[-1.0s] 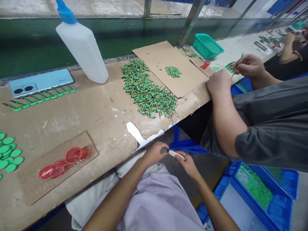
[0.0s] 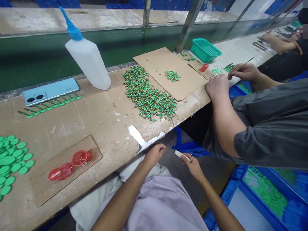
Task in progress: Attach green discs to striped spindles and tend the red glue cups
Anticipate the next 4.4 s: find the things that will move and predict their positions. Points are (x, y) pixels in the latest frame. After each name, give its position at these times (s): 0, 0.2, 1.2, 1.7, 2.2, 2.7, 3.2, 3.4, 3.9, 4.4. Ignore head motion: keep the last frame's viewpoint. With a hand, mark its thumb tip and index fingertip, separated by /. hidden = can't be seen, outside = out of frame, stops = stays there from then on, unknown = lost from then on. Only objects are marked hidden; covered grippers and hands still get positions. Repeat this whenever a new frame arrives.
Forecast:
white-handled utility knife: (181, 156) (181, 156) (147, 144) (115, 133) (111, 130) stops
thin wooden glue brush: (191, 158) (190, 157) (159, 147) (128, 137) (122, 134) stops
left hand: (167, 150)/(165, 148) (166, 150)/(164, 148) (24, 199)/(28, 193) (48, 178)/(51, 174) (48, 177)/(48, 172) (48, 175)/(51, 170) (45, 174)/(51, 170) (41, 175)/(50, 169) (37, 180)/(46, 169) (34, 185)/(44, 170)

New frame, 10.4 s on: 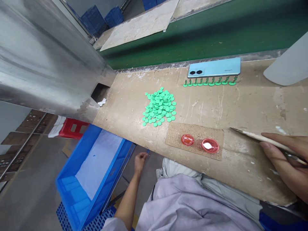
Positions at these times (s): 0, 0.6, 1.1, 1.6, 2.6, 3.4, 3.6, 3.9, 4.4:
white-handled utility knife: hidden (256, 136) (258, 134) (262, 124) stops
thin wooden glue brush: hidden (289, 157) (279, 148) (282, 153) (292, 164) (283, 158) (280, 157) (283, 158) outside
left hand: (146, 151)/(145, 149) (144, 154)/(138, 154) (170, 130)/(168, 129) (168, 129)/(172, 125) (176, 137)/(182, 130) (182, 141)/(186, 141) (183, 141)/(187, 143) (185, 143)/(184, 145) (192, 142)/(194, 135)

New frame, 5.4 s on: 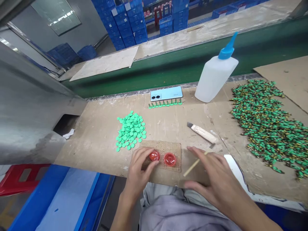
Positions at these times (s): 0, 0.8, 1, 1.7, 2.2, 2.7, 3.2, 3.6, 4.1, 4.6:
thin wooden glue brush: (196, 163) (184, 153) (184, 153) (184, 153) (184, 153) (184, 153) stops
left hand: (157, 160)/(156, 150) (153, 160)/(154, 152) (154, 160)/(155, 152) (155, 161)/(155, 152) (157, 161)/(154, 152) (157, 161)/(155, 152) (158, 163)/(154, 150) (158, 162)/(158, 153) (155, 162)/(154, 151) (146, 160)/(146, 149)
right hand: (185, 181)/(190, 148) (173, 168)/(176, 144) (173, 168)/(176, 144) (174, 168)/(176, 145) (173, 169)/(176, 145) (173, 169)/(176, 145) (175, 171)/(178, 147) stops

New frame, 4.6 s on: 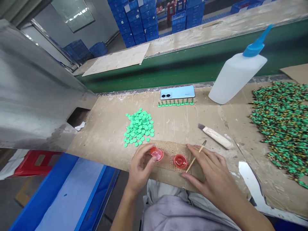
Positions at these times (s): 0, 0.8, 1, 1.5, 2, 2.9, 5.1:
thin wooden glue brush: (196, 157) (197, 157) (201, 159) (202, 182) (201, 185) (203, 185) hidden
small red glue cup: (156, 154) (149, 158) (150, 158) (172, 178) (178, 184) (180, 179) hidden
left hand: (154, 157)/(154, 146) (145, 162)/(146, 153) (148, 164)/(147, 154) (177, 192)/(172, 170) (185, 207)/(178, 171) (171, 186)/(177, 184) (122, 190)/(127, 188)
right hand: (184, 171)/(188, 147) (183, 176)/(188, 149) (185, 178)/(190, 153) (179, 192)/(190, 181) (182, 196)/(190, 182) (181, 191)/(190, 177) unknown

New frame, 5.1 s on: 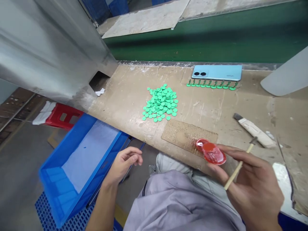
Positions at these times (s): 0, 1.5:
left hand: (139, 154)/(142, 154) (190, 134)/(185, 115)

